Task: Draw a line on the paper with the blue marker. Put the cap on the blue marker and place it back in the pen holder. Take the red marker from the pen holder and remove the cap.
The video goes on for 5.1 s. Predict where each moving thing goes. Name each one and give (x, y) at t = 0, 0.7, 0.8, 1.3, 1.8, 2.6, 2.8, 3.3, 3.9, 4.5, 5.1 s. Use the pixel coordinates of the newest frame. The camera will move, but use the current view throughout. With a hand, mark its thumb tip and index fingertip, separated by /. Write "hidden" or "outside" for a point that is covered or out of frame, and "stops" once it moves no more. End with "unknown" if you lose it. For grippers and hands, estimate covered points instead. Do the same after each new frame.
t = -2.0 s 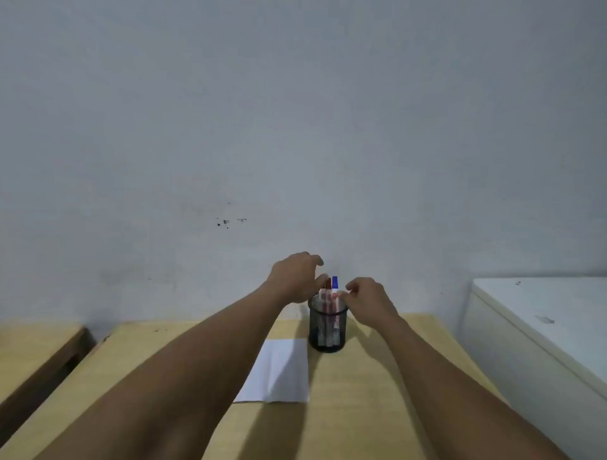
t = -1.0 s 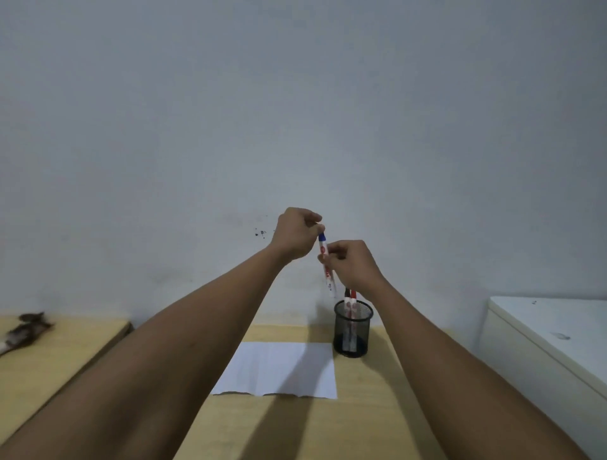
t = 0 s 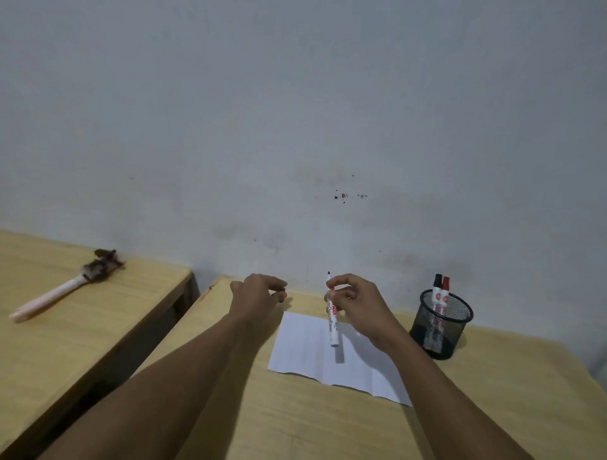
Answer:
blue marker: (332, 311) (313, 287) (315, 290) (314, 297) (313, 296) (313, 298) (326, 289) (366, 281) (456, 249) (508, 257) (459, 306)
blue marker cap: (306, 264) (281, 303) (281, 303) (281, 303) (281, 303) (281, 303) (281, 303) (317, 287) (387, 256) (485, 245) (466, 278)
red marker cap: (446, 283) (446, 283) (446, 283) (446, 283) (446, 283) (446, 283) (446, 283) (446, 283) (446, 283) (446, 283) (447, 250)
left hand: (282, 288)/(285, 284) (290, 335)/(276, 313) (289, 338)/(278, 318) (287, 342)/(287, 326) (281, 351)/(284, 326) (282, 351)/(285, 328) (282, 351)/(285, 327) (287, 296)/(284, 301) (385, 261)/(391, 251) (501, 244)/(495, 230) (453, 279)/(446, 279)
right hand: (331, 292)/(327, 289) (295, 292)/(299, 301) (297, 296)/(296, 304) (291, 300)/(290, 308) (291, 299)/(290, 307) (290, 303)/(289, 310) (303, 288)/(301, 296) (340, 278)/(337, 286) (418, 241)/(407, 251) (487, 255)/(492, 240) (463, 286)/(462, 267)

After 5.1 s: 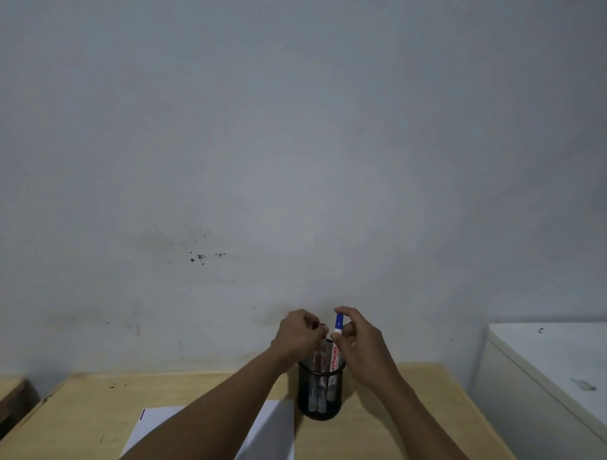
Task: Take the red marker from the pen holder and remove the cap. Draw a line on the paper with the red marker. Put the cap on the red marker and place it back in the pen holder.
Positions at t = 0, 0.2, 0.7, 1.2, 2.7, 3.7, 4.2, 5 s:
blue marker: (336, 353) (331, 365) (326, 363) stops
blue marker cap: (340, 321) (334, 331) (327, 330) stops
red marker: (323, 370) (321, 372) (311, 278) (235, 304) (184, 380) (185, 385) (207, 354) (294, 310)
red marker cap: (306, 299) (299, 287) (278, 249) (182, 292) (130, 397) (130, 397) (130, 397) (230, 324)
left hand: (326, 325)/(321, 326) (327, 324)/(324, 317) (281, 240)/(282, 237) (183, 281)/(191, 290) (139, 440)/(143, 424) outside/(141, 429) (134, 421)/(119, 418) (219, 331)/(228, 318)
right hand: (334, 331)/(332, 310) (341, 327)/(330, 316) (317, 294)/(319, 285) (209, 302)/(212, 291) (150, 395)/(151, 400) (148, 401)/(149, 411) (177, 357)/(173, 365) (256, 309)/(251, 317)

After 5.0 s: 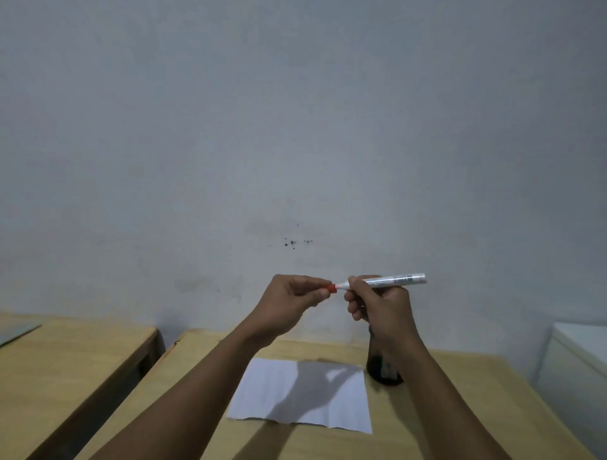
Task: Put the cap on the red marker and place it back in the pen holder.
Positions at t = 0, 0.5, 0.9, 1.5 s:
red marker: (381, 282) (418, 264) (420, 296) (402, 334)
red marker cap: (332, 288) (389, 268) (426, 266) (401, 309)
left hand: (325, 292)/(330, 284) (388, 270)/(386, 258) (399, 289)/(389, 280) (389, 310)/(385, 303)
right hand: (352, 278)/(346, 285) (418, 265)/(427, 266) (422, 279)/(421, 276) (403, 310)/(397, 300)

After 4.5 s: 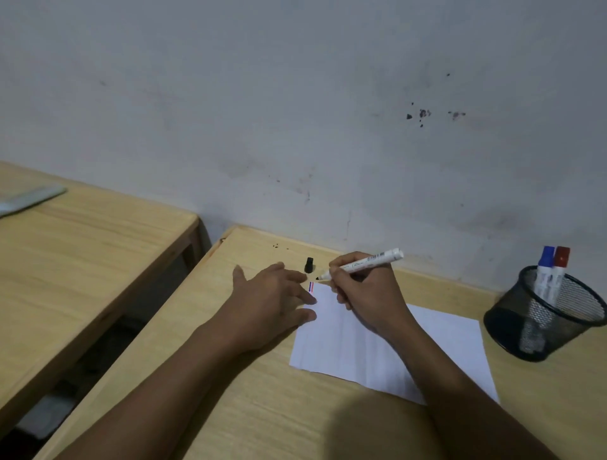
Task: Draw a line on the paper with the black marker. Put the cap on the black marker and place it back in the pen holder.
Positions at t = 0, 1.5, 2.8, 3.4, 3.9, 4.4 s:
black marker: (360, 266) (355, 269) outside hidden outside outside
black marker cap: (309, 265) (309, 265) outside outside outside outside
left hand: (318, 309)/(316, 297) (306, 318)/(315, 296) outside outside outside outside/(558, 241)
right hand: (332, 270)/(332, 271) (326, 276)/(325, 283) outside unknown

